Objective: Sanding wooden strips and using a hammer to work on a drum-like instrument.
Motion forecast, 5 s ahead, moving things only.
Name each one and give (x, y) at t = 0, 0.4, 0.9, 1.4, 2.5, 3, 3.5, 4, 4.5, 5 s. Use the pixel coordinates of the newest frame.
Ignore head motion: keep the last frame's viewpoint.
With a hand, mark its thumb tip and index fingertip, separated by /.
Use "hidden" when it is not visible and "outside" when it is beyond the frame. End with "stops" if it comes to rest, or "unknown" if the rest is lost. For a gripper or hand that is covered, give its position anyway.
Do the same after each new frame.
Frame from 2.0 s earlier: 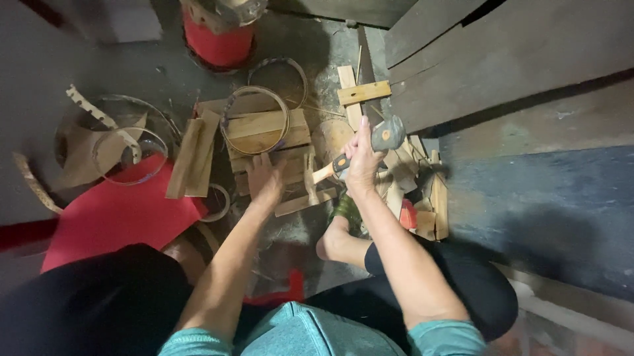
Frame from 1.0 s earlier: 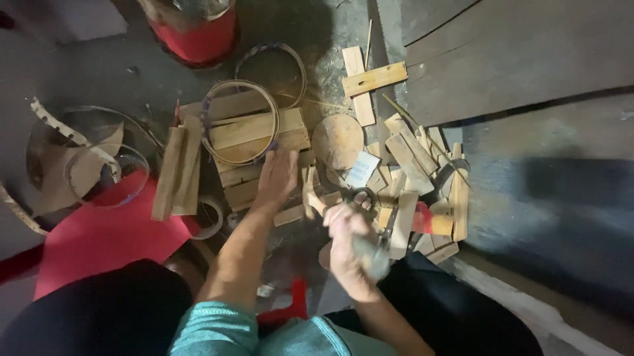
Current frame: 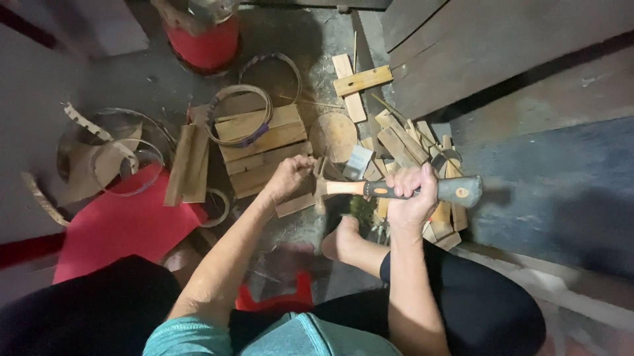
claw hammer with black and orange handle: (381, 189) (386, 199) (392, 183) (396, 173) stops
bamboo hoop with purple and green wrapping: (239, 116) (239, 116) (239, 116) (239, 116) (242, 117) (281, 104) (299, 171) (303, 186) (341, 194) (331, 174)
left hand: (312, 171)/(318, 165) (302, 168)/(301, 166) (269, 176)/(268, 172) (301, 178)/(299, 178) (273, 181)/(271, 168) (276, 174)/(267, 159) (311, 172)/(309, 168) (310, 184)/(308, 184) (320, 193)/(321, 193) (292, 182)/(288, 160)
right hand: (427, 165)/(415, 189) (438, 157)/(428, 186) (371, 176)/(363, 175) (359, 191)/(355, 186) (266, 124)/(275, 131) (307, 120)/(312, 125) (310, 186)/(313, 193) (314, 173)/(313, 175) (315, 180)/(319, 182) (316, 162)/(321, 163)

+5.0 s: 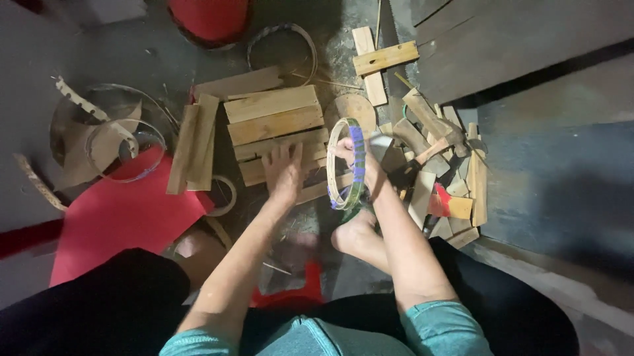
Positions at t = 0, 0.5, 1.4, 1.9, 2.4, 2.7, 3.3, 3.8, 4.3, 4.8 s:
bamboo hoop with purple and green wrapping: (347, 164) (345, 154) (326, 152) (308, 154) (308, 153) (305, 152) (303, 152) (317, 154) (333, 151) (317, 156)
left hand: (303, 170)/(299, 146) (295, 157)/(300, 146) (324, 157)/(324, 148) (308, 152)/(314, 151) (318, 158)/(313, 154) (324, 155)/(317, 149) (316, 154)/(310, 148) (314, 154)/(313, 148) (314, 151)/(315, 150) (308, 153)/(310, 150)
right hand: (330, 150)/(335, 150) (326, 148)/(331, 143) (321, 146)/(321, 144) (318, 147)/(319, 145) (313, 148)/(317, 148) (313, 149)/(315, 149) (313, 153)/(315, 151) (312, 149)/(312, 150) (315, 146)/(319, 145) (314, 159)/(311, 156)

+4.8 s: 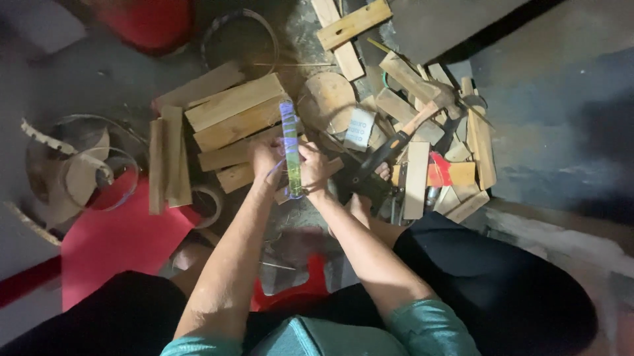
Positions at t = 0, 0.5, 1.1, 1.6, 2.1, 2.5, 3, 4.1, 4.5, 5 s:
bamboo hoop with purple and green wrapping: (291, 150) (280, 146) (279, 149) (271, 148) (274, 147) (278, 145) stops
left hand: (285, 147)/(287, 144) (287, 145)/(286, 147) (282, 144)/(280, 150) (283, 140)/(277, 147) (282, 139)/(276, 142) (281, 142)/(278, 146) (282, 144)/(278, 146) (281, 142)/(273, 142) (284, 139)/(272, 140) (288, 140)/(277, 141)
right hand: (292, 153)/(289, 150) (299, 141)/(297, 141) (299, 152)/(289, 144) (294, 142)/(293, 140) (320, 141)/(317, 129) (301, 154)/(290, 149) (307, 142)/(305, 126) (296, 139)/(294, 132) (292, 137)/(290, 134) (291, 141)/(287, 139)

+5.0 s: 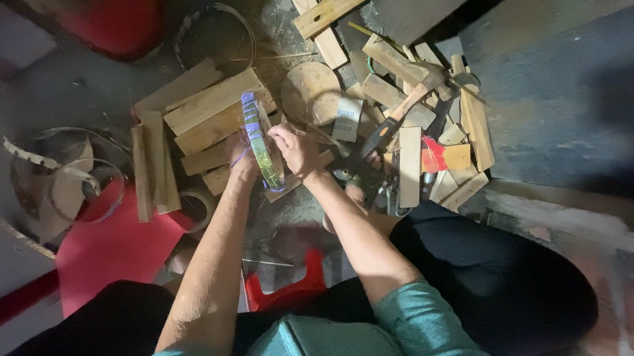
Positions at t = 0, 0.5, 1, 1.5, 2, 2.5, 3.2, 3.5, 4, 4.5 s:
right hand: (274, 137)/(269, 135) (272, 140)/(270, 142) (274, 137)/(273, 146) (273, 136)/(268, 123) (271, 136)/(269, 120) (396, 112)/(414, 112) (318, 112)/(311, 117) (277, 141)/(278, 139) (280, 142)/(277, 140) (316, 124)/(318, 115)

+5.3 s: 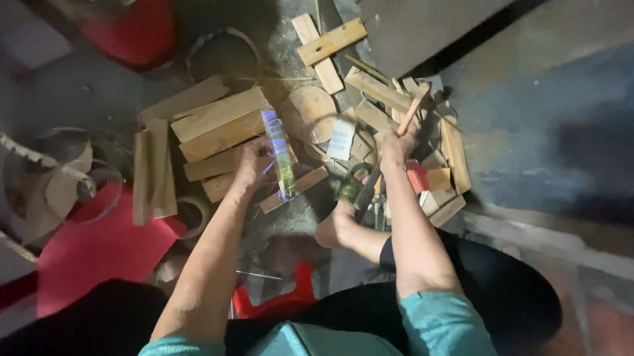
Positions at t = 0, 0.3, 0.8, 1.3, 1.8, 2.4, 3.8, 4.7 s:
claw hammer with black and orange handle: (393, 148) (344, 179) (317, 212) (313, 219) stops
bamboo hoop with purple and green wrapping: (278, 154) (288, 152) (289, 153) (292, 153) stops
right hand: (389, 127)/(404, 119) (340, 148)/(339, 150) (322, 187)/(313, 189) (315, 190)/(309, 201) stops

